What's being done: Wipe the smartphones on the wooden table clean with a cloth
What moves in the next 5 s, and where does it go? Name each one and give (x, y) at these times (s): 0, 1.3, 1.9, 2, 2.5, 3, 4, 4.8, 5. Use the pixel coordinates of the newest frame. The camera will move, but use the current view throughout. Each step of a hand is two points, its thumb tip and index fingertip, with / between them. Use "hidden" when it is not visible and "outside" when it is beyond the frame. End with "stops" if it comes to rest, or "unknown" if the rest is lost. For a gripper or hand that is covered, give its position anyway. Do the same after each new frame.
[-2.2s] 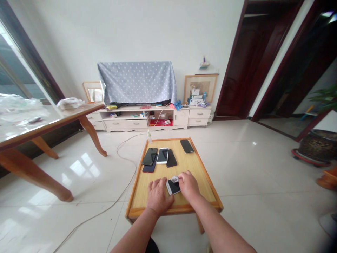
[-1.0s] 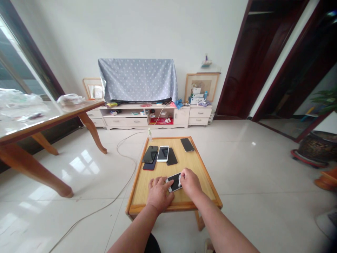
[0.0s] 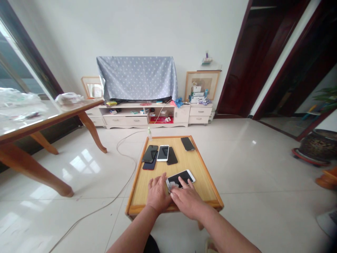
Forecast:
light grey cleaning cloth: (173, 185) (182, 172) (172, 186) (178, 181) (184, 176) (187, 180) (171, 183) (184, 172) (170, 181)
right hand: (173, 194)/(169, 195) (179, 178)/(179, 173) (172, 193)/(170, 185) (178, 188)/(176, 182) (183, 182)/(183, 177) (187, 185)/(188, 178) (168, 193)/(167, 185) (181, 178)/(183, 173) (169, 187)/(165, 179)

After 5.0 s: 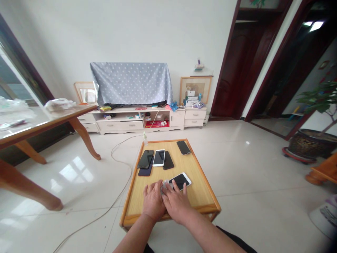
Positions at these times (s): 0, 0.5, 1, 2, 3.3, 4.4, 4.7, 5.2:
white smartphone: (176, 183) (177, 184) (177, 184) (177, 183) (173, 184) (170, 175) (171, 174) (175, 162)
light grey cleaning cloth: (166, 187) (167, 189) (169, 192) (167, 188) (194, 187) stops
left hand: (164, 196)/(163, 184) (164, 198)/(164, 184) (167, 198)/(164, 184) (164, 197)/(164, 184) (161, 196)/(163, 182) (159, 176)/(156, 171) (159, 175)/(156, 171) (158, 171)/(157, 170)
right hand: (165, 193)/(162, 185) (167, 197)/(165, 189) (171, 202)/(169, 192) (164, 197)/(161, 188) (180, 195)/(176, 175) (176, 185)/(174, 167) (177, 185)/(173, 167) (178, 169)/(180, 159)

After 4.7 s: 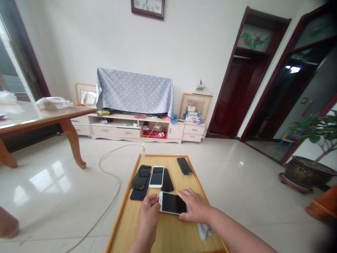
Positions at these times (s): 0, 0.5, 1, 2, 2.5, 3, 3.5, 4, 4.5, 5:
white smartphone: (174, 203) (179, 186) (186, 163) stops
white smartphone: (156, 176) (156, 176) (156, 176) (156, 176) (156, 176) (156, 176) (156, 176) (156, 180) (156, 181) (164, 190)
left hand: (159, 204)/(156, 196) (159, 198)/(157, 196) (164, 199)/(161, 199) (164, 201)/(162, 201) (164, 201)/(162, 201) (163, 201)/(162, 202) (158, 199)/(154, 193) (157, 197)/(150, 190) (155, 197)/(150, 190) (153, 197)/(153, 194)
right hand: (182, 220)/(176, 192) (182, 196)/(184, 182) (184, 167)/(192, 165) (181, 167)/(188, 164) (182, 164)/(189, 165) (182, 165)/(181, 165) (160, 167)/(163, 163) (159, 168)/(159, 166) (159, 172)/(161, 171) (173, 179)/(172, 179)

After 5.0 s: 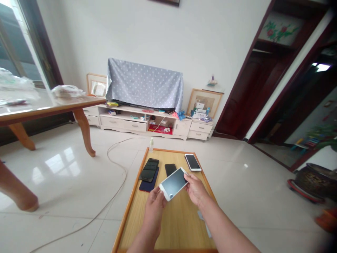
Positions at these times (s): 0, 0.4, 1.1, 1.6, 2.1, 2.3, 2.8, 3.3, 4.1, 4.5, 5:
white smartphone: (174, 184) (190, 208) (195, 219) (196, 218) (194, 219) (195, 220) (192, 219) (203, 221) (203, 221) (193, 221) (192, 219)
light grey cleaning cloth: (204, 221) (204, 221) (204, 221) (204, 221) (207, 219) (207, 214) (205, 212) (189, 219) (181, 214) (203, 205) (198, 207)
left hand: (164, 190)/(163, 187) (178, 203)/(176, 202) (187, 234)/(182, 208) (189, 232)/(181, 216) (184, 231)/(180, 216) (183, 232)/(180, 217) (183, 232)/(178, 211) (202, 234)/(195, 218) (193, 227)/(190, 218) (182, 225)/(175, 207) (180, 233)/(176, 207)
right hand: (185, 174)/(183, 174) (198, 193)/(197, 197) (202, 201)/(199, 205) (209, 201)/(208, 204) (213, 217)/(211, 215) (211, 211)/(212, 212) (218, 211)/(214, 205) (199, 221)/(197, 217) (195, 226)/(185, 220) (211, 209)/(207, 204) (205, 210)/(203, 207)

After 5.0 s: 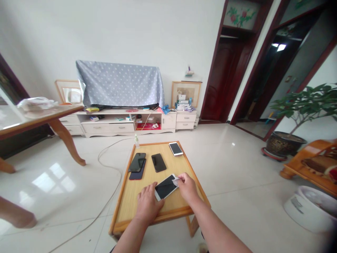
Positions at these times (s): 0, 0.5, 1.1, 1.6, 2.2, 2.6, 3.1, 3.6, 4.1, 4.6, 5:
light grey cleaning cloth: (177, 181) (172, 184) (170, 183) (174, 180) (166, 185) (172, 180) (171, 182) (171, 187) (161, 194) (159, 196) (155, 191)
right hand: (179, 180)/(178, 179) (176, 184)/(172, 184) (164, 195)/(165, 187) (165, 194)/(167, 185) (161, 199)/(162, 187) (165, 190)/(167, 183) (170, 193)/(166, 185) (175, 183)/(173, 181) (164, 197)/(162, 201) (162, 200)/(163, 207) (159, 198)/(157, 198)

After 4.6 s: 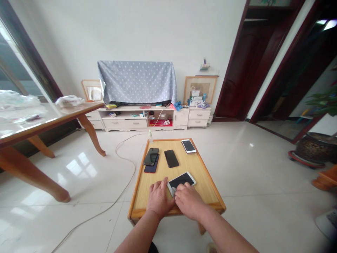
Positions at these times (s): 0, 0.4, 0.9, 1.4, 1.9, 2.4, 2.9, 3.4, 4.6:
light grey cleaning cloth: (174, 190) (170, 185) (185, 173) (188, 174) (193, 179) (190, 183) (186, 184) (180, 187) (181, 176)
right hand: (177, 195)/(177, 201) (173, 192)/(171, 192) (183, 179)/(182, 173) (183, 182)/(184, 175) (189, 187)/(190, 179) (187, 192)/(186, 184) (184, 192)/(182, 186) (178, 195)/(177, 188) (180, 181)/(179, 175)

